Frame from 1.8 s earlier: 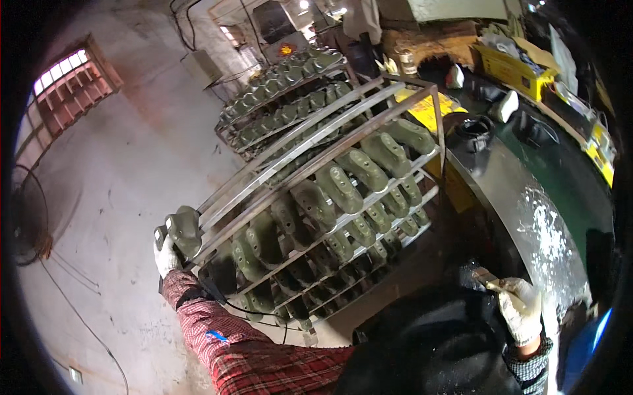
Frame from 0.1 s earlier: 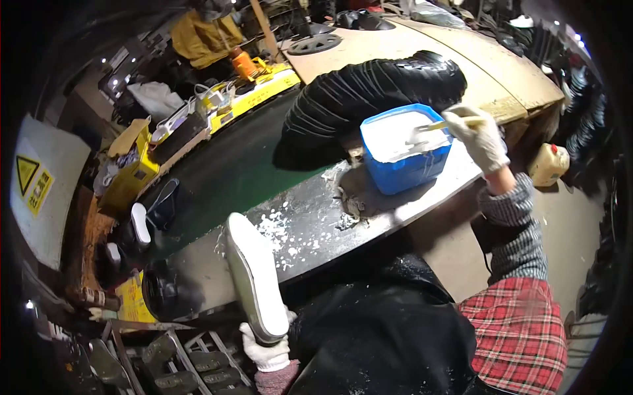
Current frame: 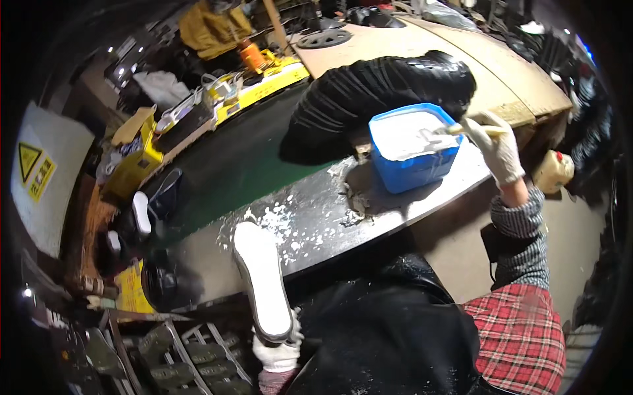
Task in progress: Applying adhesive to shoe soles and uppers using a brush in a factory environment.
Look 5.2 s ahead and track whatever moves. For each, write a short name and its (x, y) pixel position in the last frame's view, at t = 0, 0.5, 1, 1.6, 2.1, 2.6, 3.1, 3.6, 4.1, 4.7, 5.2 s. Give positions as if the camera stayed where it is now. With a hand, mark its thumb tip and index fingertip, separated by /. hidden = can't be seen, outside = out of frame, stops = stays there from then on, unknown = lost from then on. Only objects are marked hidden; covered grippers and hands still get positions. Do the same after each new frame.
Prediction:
wooden-handled glue brush: (453, 130) (251, 218) (247, 269) (296, 301) (283, 283) (293, 274) (295, 253) (328, 235) (453, 128) (331, 167) (297, 188)
green shoe last with white sole: (261, 279) (274, 286) (277, 282) (274, 279) (270, 289) (267, 291) (161, 198) stops
black shoe upper: (168, 279) (168, 279) (168, 279) (168, 279) (168, 279) (168, 279) (168, 279) (142, 267) (251, 244) (251, 263) (243, 266)
left hand: (243, 324)/(280, 304) (256, 319)/(285, 299) (268, 313)/(289, 290) (252, 306)/(275, 288) (252, 317)/(276, 300) (254, 318)/(275, 300) (173, 270)/(176, 262) (151, 280)/(144, 274) (244, 267)/(225, 242) (270, 283)/(277, 287) (264, 284)/(269, 281)
right hand: (462, 124)/(462, 124) (264, 223)/(261, 218) (253, 268)/(255, 264) (314, 306)/(308, 296) (296, 259)/(295, 257) (314, 271)/(286, 266) (312, 262)/(300, 251) (346, 243)/(334, 231) (449, 128)/(455, 126) (351, 173)/(339, 162) (309, 188)/(305, 183)

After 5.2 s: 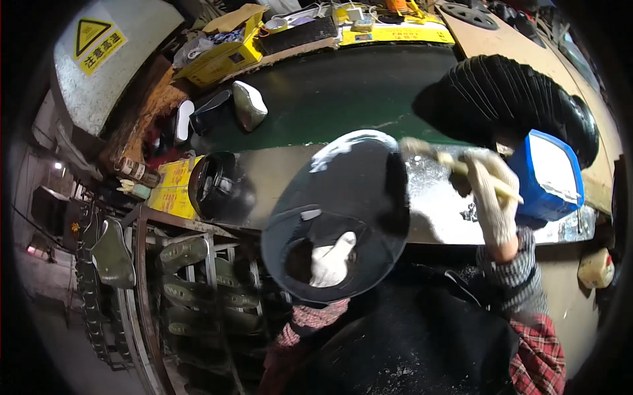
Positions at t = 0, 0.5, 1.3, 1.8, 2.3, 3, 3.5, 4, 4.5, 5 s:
wooden-handled glue brush: (453, 163) (416, 271) (452, 237) (431, 244) (491, 223) (571, 200) (409, 239) (404, 227) (393, 292) (418, 239)
green shoe last with white sole: (113, 255) (113, 255) (113, 255) (113, 255) (115, 225) (354, 246) (364, 245) (369, 240) (365, 243) (362, 249)
black shoe upper: (336, 212) (362, 183) (336, 151) (283, 100) stops
left hand: (352, 241)/(356, 239) (343, 215)/(347, 210) (353, 185)/(349, 155) (113, 258)/(100, 264) (110, 270)/(118, 239) (324, 268)/(373, 280) (345, 267)/(374, 266) (335, 263)/(372, 253) (331, 260)/(364, 248) (323, 270)/(356, 258)
right hand: (468, 171)/(461, 162) (432, 278)/(420, 275) (459, 259)/(461, 238) (446, 253)/(444, 241) (510, 232)/(503, 217) (586, 201)/(580, 197) (433, 230)/(424, 226) (391, 243)/(398, 238) (420, 295)/(412, 280) (445, 249)/(434, 239)

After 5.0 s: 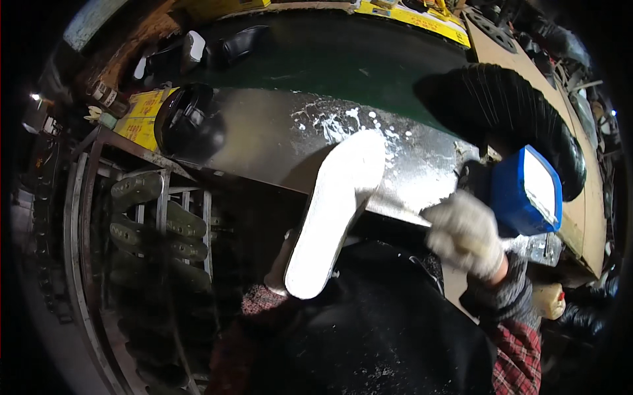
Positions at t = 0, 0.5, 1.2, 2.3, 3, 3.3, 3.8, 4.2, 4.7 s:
wooden-handled glue brush: (405, 212) (353, 219) (448, 217) (489, 188) (353, 191) (473, 210) (452, 229) (466, 144) (438, 175)
green shoe last with white sole: (334, 212) (303, 113) (242, 36) stops
black shoe upper: (190, 122) (190, 122) (200, 117) (356, 177) (366, 138) (347, 139) (332, 159) (358, 173) (303, 29)
left hand: (285, 228)/(324, 222) (270, 129)/(289, 129) (184, 114)/(170, 113) (358, 194)/(346, 214) (354, 179)/(354, 174) (331, 165)/(342, 154) (345, 196)/(352, 175) (345, 187)/(344, 164) (289, 90)/(293, 80)
right hand: (430, 230)/(425, 216) (375, 250)/(360, 229) (444, 231)/(446, 215) (504, 217)/(510, 198) (370, 212)/(364, 181) (452, 252)/(443, 241) (465, 255)/(459, 229) (457, 174)/(468, 145) (450, 193)/(451, 178)

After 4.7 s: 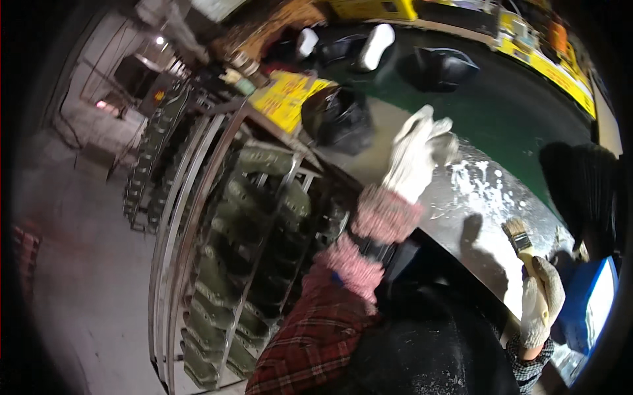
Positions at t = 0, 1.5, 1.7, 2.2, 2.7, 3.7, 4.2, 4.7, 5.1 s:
wooden-handled glue brush: (527, 257) hidden hidden (485, 273) (440, 329) (468, 257) (490, 279) hidden hidden
green shoe last with white sole: (249, 196) (438, 227) (431, 245) (426, 252) (437, 241) (418, 243) (382, 52) stops
black shoe upper: (336, 118) (336, 118) (336, 118) (336, 118) (336, 118) (336, 118) (336, 118) (330, 144) (449, 213)
left hand: (426, 129)/(431, 118) (381, 242)/(420, 249) (390, 247)/(423, 283) (379, 255)/(414, 265) (392, 241)/(437, 257) (370, 238)/(407, 249) (361, 104)/(350, 91) (327, 143)/(341, 136) (426, 237)/(435, 233)

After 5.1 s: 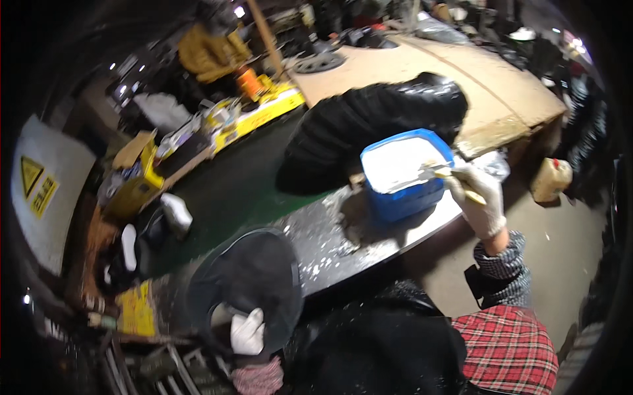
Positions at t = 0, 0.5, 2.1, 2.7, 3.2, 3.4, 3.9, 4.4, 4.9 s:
wooden-handled glue brush: (450, 178) (301, 236) (335, 279) (321, 279) (314, 282) (367, 155) (436, 155) (247, 271) (241, 277)
green shoe last with white sole: (159, 366) (159, 366) (159, 366) (154, 362) (183, 387) (189, 366) (258, 301) (273, 319) (291, 310)
black shoe upper: (245, 291) (253, 305) (232, 244) (184, 211) stops
left hand: (256, 315)/(257, 308) (265, 314)/(269, 306) (249, 268)/(240, 251) (157, 354)/(150, 377) outside outside/(205, 390) (236, 348)/(267, 325) (252, 346)/(279, 331) (255, 343)/(280, 326)
right hand: (449, 179)/(450, 172) (318, 240)/(311, 234) (357, 297)/(343, 281) (334, 287)/(332, 271) (331, 284)/(323, 271) (393, 184)/(387, 166) (447, 145)/(444, 149) (254, 280)/(254, 275) (243, 275)/(247, 271)

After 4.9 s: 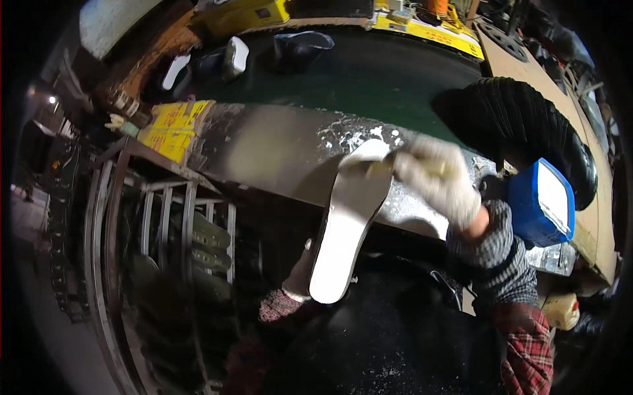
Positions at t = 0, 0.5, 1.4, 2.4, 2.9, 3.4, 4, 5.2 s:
wooden-handled glue brush: (391, 166) (402, 266) (404, 166) (580, 251) (579, 242) (570, 222) (512, 177) (446, 265)
green shoe last with white sole: (349, 221) (348, 207) (342, 227) (296, 45) stops
black shoe upper: hidden hidden hidden (458, 120) (455, 130) (349, 110) (308, 193) (361, 168)
left hand: (301, 235)/(342, 234) (317, 226)/(349, 221) (295, 240)/(329, 234) (414, 60)/(401, 73) (447, 94)/(452, 100) (333, 130)/(313, 98) (320, 214)/(324, 202) (361, 202)/(369, 202)
right hand: (402, 166)/(398, 164) (424, 272)/(414, 262) (418, 184)/(414, 165) (590, 274)/(588, 260) (584, 257)/(581, 246) (574, 217)/(571, 219) (528, 200)/(523, 178) (464, 267)/(460, 251)

